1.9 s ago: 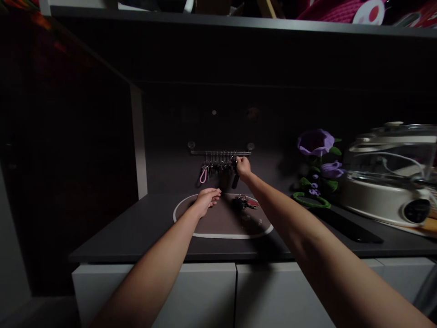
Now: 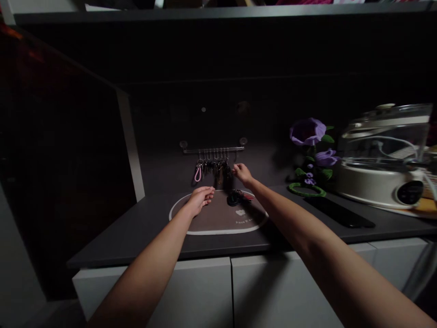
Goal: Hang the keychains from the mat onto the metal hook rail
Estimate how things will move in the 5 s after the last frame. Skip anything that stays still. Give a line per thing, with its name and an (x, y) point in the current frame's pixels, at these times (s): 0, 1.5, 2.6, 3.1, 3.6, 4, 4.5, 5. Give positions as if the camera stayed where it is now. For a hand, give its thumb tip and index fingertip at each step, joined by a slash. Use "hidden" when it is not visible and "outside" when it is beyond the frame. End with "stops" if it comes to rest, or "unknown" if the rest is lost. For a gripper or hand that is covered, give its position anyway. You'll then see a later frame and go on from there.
keychain with green-button remote and red tag: (236, 198) (238, 195) (228, 185) (230, 185) (231, 186) (234, 188) (243, 190) (238, 174)
left hand: (214, 189)/(214, 190) (235, 201)/(231, 203) (219, 177)/(223, 177) (219, 176)/(227, 177) (217, 177)/(222, 177) (223, 183)/(225, 182) (232, 190)/(233, 191) (221, 179)/(223, 183)

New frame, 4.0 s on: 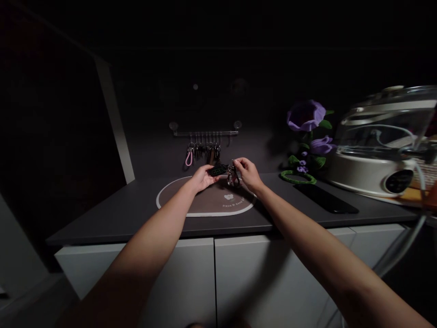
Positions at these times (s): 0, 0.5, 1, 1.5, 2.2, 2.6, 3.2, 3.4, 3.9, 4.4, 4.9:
keychain with green-button remote and red tag: (225, 172) (233, 175) (229, 158) (225, 149) (225, 153) stops
small red keychain: (234, 183) (234, 183) (234, 183) (234, 183) (234, 183) (234, 183) (234, 183) (235, 185) (233, 184) (227, 179) (226, 176)
left hand: (213, 167)/(216, 167) (222, 174)/(224, 176) (212, 163)/(214, 167) (208, 161)/(211, 165) (209, 162)/(212, 167) (216, 168)/(219, 171) (229, 182)/(229, 183) (231, 186)/(230, 187) (228, 185)/(229, 187) (222, 175)/(225, 176) (222, 170)/(224, 172)
right hand: (234, 160)/(234, 164) (237, 157)/(237, 161) (230, 142)/(230, 145) (226, 134)/(225, 136) (226, 141)/(225, 141) (229, 146)/(227, 142) (240, 174)/(238, 172) (242, 178)/(238, 176) (238, 178)/(234, 176) (230, 177)/(227, 174) (228, 173)/(228, 172)

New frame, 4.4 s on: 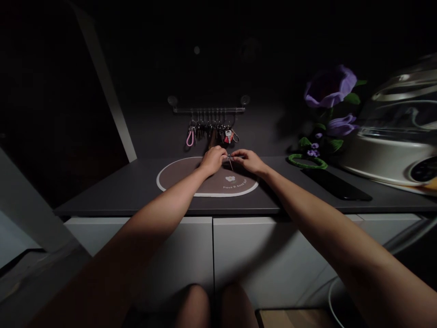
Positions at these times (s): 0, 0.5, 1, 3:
small red keychain: (230, 160) (229, 157) (232, 156) (237, 131)
left hand: (226, 156)/(228, 158) (226, 151)/(227, 153) (228, 152)/(229, 154) (222, 155)/(219, 145)

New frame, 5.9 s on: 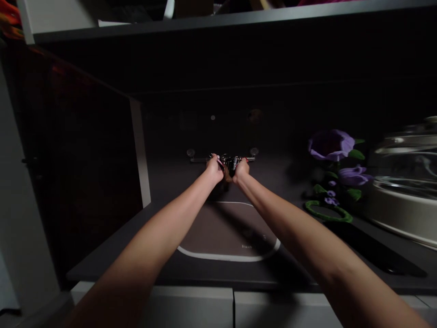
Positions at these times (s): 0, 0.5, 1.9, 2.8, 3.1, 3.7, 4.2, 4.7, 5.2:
keychain with green-button remote and red tag: (236, 190) (236, 208) (239, 225) stops
small red keychain: (244, 181) (242, 193) (257, 224) stops
pink loop keychain: (220, 166) (209, 204) hidden hidden hidden (188, 225) stops
brown leather strap keychain: (227, 176) (220, 230) (219, 229) (219, 229) (219, 229) (219, 229) hidden hidden hidden
left hand: (216, 154)/(219, 156) (215, 194)/(216, 194) (203, 215)/(205, 215) (190, 207)/(193, 202) (206, 222)/(209, 216) (204, 189)/(197, 203) (185, 203)/(184, 230) (198, 196)/(195, 208) (196, 207)/(198, 208)

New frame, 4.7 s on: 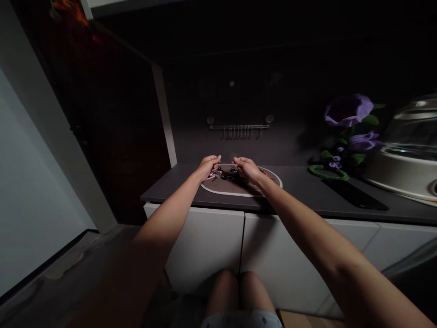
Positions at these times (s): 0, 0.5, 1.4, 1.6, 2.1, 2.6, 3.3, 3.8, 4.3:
small ring of metal keys: hidden (219, 173) (220, 174) (219, 173) (218, 169) (216, 167) (220, 161) (223, 140) (222, 142)
left hand: (221, 155)/(218, 163) (217, 165)/(219, 167) (218, 170)/(217, 173) (217, 167)/(217, 170) (215, 162)/(217, 164) stops
right hand: (235, 156)/(235, 164) (225, 162)/(223, 161) (225, 170)/(223, 169) (225, 169)/(223, 169) (222, 167)/(220, 166) (218, 163)/(217, 163) (222, 155)/(223, 156) (225, 135)/(225, 135) (225, 136)/(223, 135)

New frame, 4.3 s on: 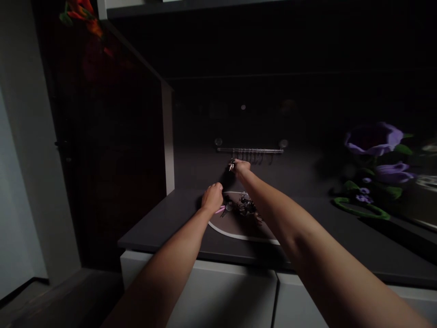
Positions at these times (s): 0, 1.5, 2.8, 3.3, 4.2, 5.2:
pink loop keychain: (221, 209) (233, 206) (227, 200) (231, 199) (234, 200) (239, 180)
left hand: (220, 188)/(223, 190) (233, 205)/(232, 205) (229, 191)/(229, 193) (225, 185)/(226, 185) (230, 185)/(228, 187) (225, 190)/(226, 193)
right hand: (233, 160)/(232, 159) (239, 200)/(235, 199) (234, 200)/(232, 198) (234, 190)/(230, 189) (235, 188)/(233, 188) (241, 169)/(242, 170)

